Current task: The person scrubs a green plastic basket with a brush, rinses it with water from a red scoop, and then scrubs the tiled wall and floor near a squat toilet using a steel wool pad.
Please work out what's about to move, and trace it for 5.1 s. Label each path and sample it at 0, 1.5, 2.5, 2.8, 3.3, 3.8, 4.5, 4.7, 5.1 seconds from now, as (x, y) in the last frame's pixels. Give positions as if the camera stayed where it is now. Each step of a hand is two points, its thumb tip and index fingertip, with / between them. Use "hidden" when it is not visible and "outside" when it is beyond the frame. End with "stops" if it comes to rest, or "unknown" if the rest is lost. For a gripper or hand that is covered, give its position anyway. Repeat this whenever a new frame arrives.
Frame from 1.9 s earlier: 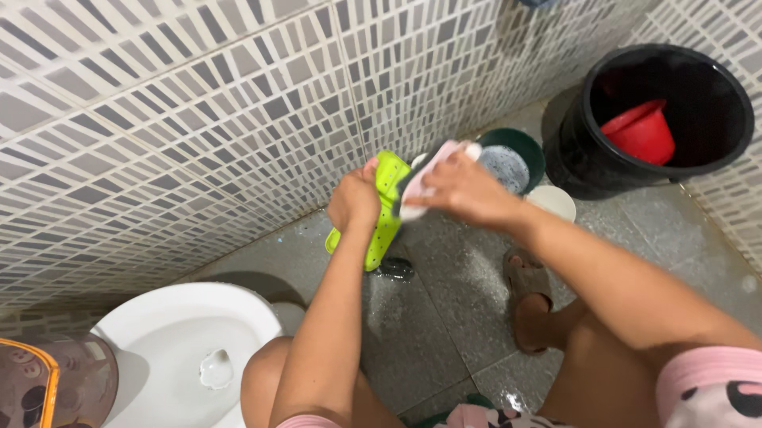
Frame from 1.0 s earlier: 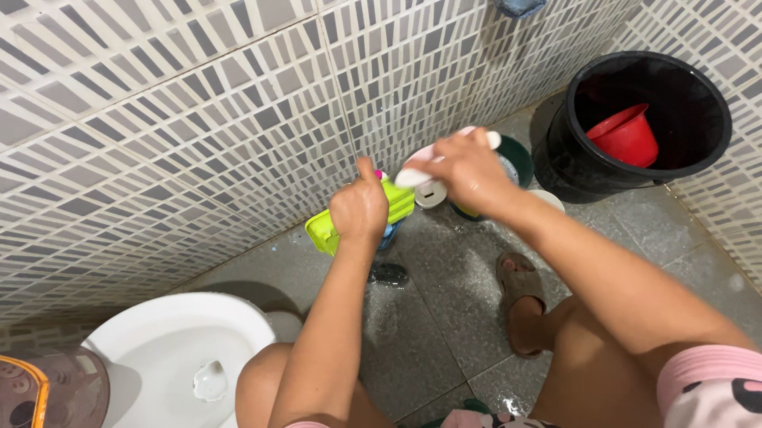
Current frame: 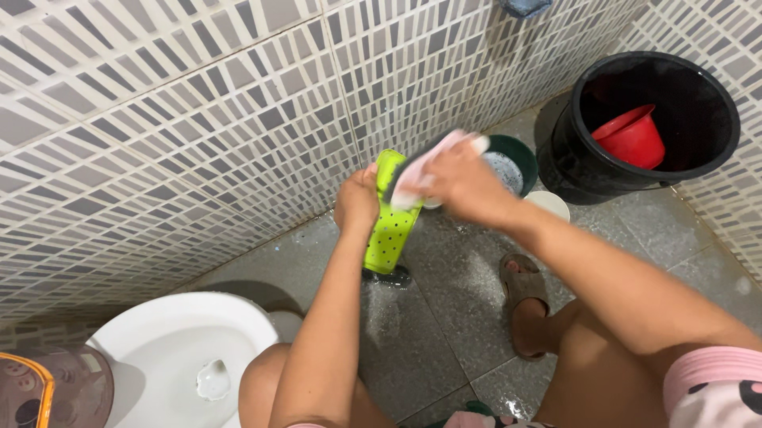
lime green perforated plastic basket: (391, 214) (390, 176) (341, 178) (331, 185) (335, 184) (370, 166) (392, 205) (391, 196) (385, 205)
pink and white scrub brush: (431, 169) (421, 176) (418, 188) (428, 188) (410, 197) (420, 208) (416, 142) (443, 139) (436, 133)
left hand: (372, 165)/(373, 179) (358, 156)/(377, 151) (297, 187)/(309, 170) (290, 206)/(300, 186) (303, 204)/(310, 197) (341, 179)/(354, 175) (369, 166)/(374, 189) (365, 166)/(374, 187) (346, 167)/(361, 184)
right hand: (432, 186)/(404, 187) (430, 187)/(417, 160) (421, 200)/(392, 193) (421, 202)/(394, 195) (408, 205)/(388, 192) (406, 175)/(403, 179) (413, 155)/(430, 132) (421, 156)/(440, 138) (413, 155)/(431, 139)

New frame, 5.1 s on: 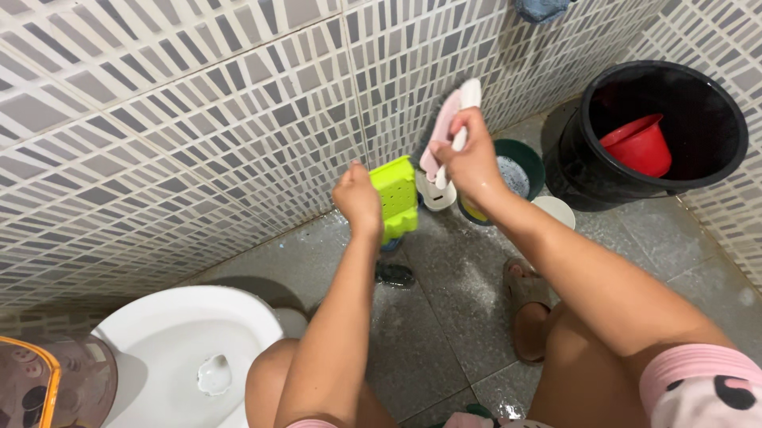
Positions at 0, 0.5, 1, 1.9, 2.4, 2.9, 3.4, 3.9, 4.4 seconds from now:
lime green perforated plastic basket: (395, 202) (390, 194) (390, 196) (392, 206) (388, 199) (387, 204) (393, 199) (388, 215) (379, 180)
pink and white scrub brush: (451, 133) (444, 149) (444, 167) (420, 137) (439, 160) (437, 148) (437, 144) (403, 177) (423, 162)
left hand: (358, 163)/(372, 181) (342, 167)/(352, 172) (344, 173)/(356, 181) (352, 167)/(369, 183) (342, 171)/(354, 179) (346, 167)/(353, 180) (338, 161)/(360, 170) (361, 164)/(378, 166) (373, 183)/(381, 173)
right hand: (427, 154)/(446, 138) (425, 154)/(446, 146) (431, 154)/(453, 146) (401, 157)/(412, 145) (431, 155)/(448, 144) (426, 153)/(443, 142) (415, 157)/(428, 146) (404, 171)/(415, 156) (410, 171)/(420, 162)

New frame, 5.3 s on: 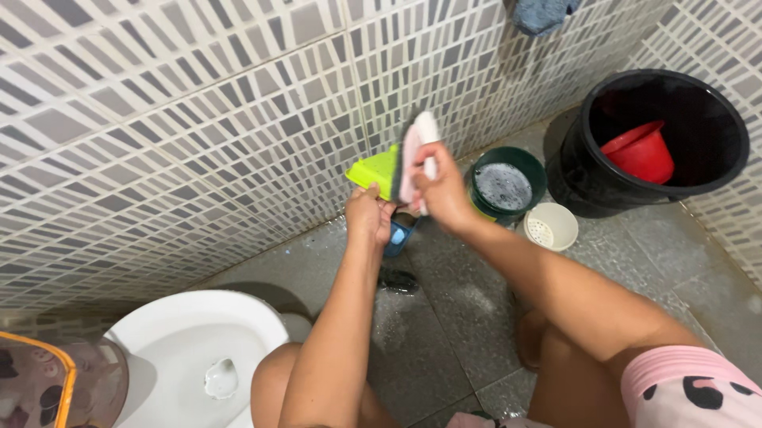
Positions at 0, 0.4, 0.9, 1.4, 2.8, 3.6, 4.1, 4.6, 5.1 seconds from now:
lime green perforated plastic basket: (377, 172) (397, 161) (416, 217) (435, 193) (600, 216) (592, 247) (559, 249) (512, 203) (532, 193)
pink and white scrub brush: (414, 160) (452, 185) (438, 195) (468, 141) (722, 182) (712, 162) (645, 140) (561, 174) (567, 179)
left hand: (375, 183)/(380, 176) (362, 189)/(367, 175) (375, 167)/(385, 171) (414, 160)/(421, 185) (568, 146)/(569, 179) (570, 169)/(582, 197) (542, 162)/(555, 180) (478, 154)/(497, 153) (505, 142)/(517, 153)
right hand: (417, 173)/(423, 161) (451, 151)/(444, 159) (416, 199)/(408, 193) (454, 154)/(475, 150) (713, 175)/(729, 191) (675, 177)/(691, 185) (624, 164)/(634, 171) (553, 195)/(565, 192) (557, 233)/(559, 211)

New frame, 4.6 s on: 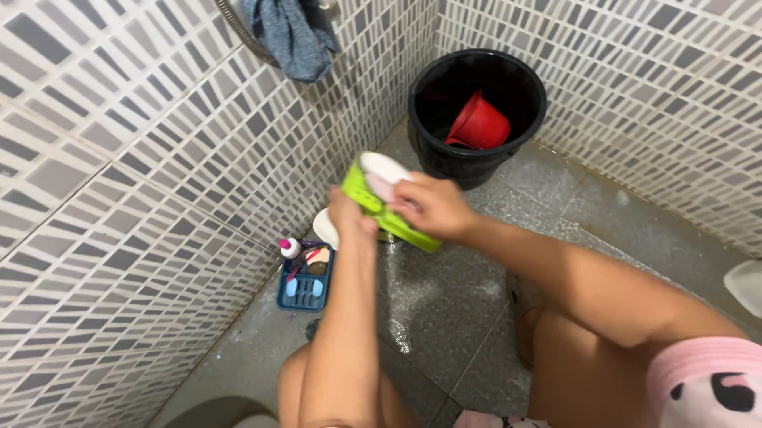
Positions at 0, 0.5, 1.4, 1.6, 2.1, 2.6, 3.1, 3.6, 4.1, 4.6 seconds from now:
lime green perforated plastic basket: (387, 214) (387, 204) (395, 183) (397, 182) (386, 164) (390, 158) (379, 155) (371, 151) (378, 177) (376, 175)
pink and white scrub brush: (391, 182) (404, 181) (389, 189) (393, 188) (388, 212) (388, 186) (380, 206) (381, 198) (387, 218) (418, 149)
left hand: (337, 185)/(354, 177) (347, 169)/(363, 173) (359, 166)/(369, 165) (363, 169)/(375, 169) (356, 163)/(362, 154) (349, 163)/(368, 160) (333, 167)/(356, 154) (343, 163)/(351, 150) (352, 172)/(361, 171) (354, 200)/(361, 174)
right hand: (393, 202)/(401, 196) (418, 230)/(412, 210) (394, 199)/(384, 172) (389, 207)/(380, 177) (388, 234)/(381, 203) (396, 206)/(386, 173) (385, 222)/(377, 184) (390, 217)/(381, 181) (393, 237)/(382, 212) (401, 173)/(405, 137)

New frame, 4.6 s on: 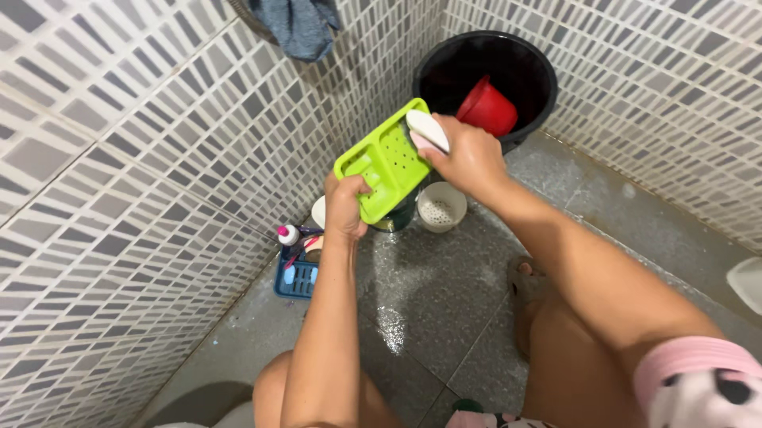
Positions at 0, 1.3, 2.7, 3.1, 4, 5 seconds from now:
lime green perforated plastic basket: (386, 162) (388, 160) (341, 149) (355, 156) (388, 190) (363, 177)
pink and white scrub brush: (431, 136) (386, 179) (412, 186) (384, 178) (408, 244) (408, 244)
red plastic water scoop: (487, 107) (487, 107) (487, 107) (487, 107) (487, 107) (457, 63)
left hand: (361, 187)/(369, 161) (349, 154)/(369, 157) (298, 157)/(317, 145) (292, 152)/(324, 144) (345, 184)/(348, 182) (350, 194)/(348, 187)
right hand: (412, 161)/(417, 123) (390, 197)/(380, 159) (400, 207)/(380, 184) (384, 187)/(358, 166) (455, 133)/(462, 130) (476, 89)/(475, 75)

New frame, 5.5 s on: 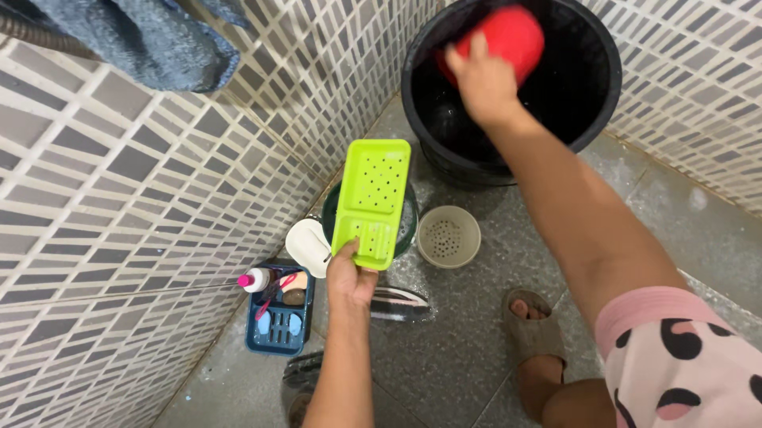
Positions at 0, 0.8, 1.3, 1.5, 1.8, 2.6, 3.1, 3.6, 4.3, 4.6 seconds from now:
lime green perforated plastic basket: (371, 203) (371, 207) (410, 216) (435, 226) (446, 255) (442, 245) (448, 234) (430, 224) (380, 226) (264, 253)
red plastic water scoop: (506, 45) (488, 144) (500, 69) (451, 61) (349, 133) (312, 183) (307, 132) (341, 83) (520, 123) (520, 123)
left hand: (358, 238)/(359, 223) (327, 232)/(357, 214) (389, 236)/(389, 233) (404, 241)/(410, 237) (423, 247)/(421, 236) (429, 242)/(447, 244) (425, 215)/(448, 225) (423, 207)/(443, 216) (344, 248)/(339, 220) (224, 302)/(209, 289)
right hand: (469, 73)/(453, 51) (513, 152)/(522, 138) (537, 94)/(550, 109) (490, 109)/(483, 125) (399, 173)/(391, 177) (373, 203)/(374, 217) (383, 166)/(381, 188) (401, 132)/(383, 144) (405, 192)/(389, 159) (314, 219)/(313, 204)

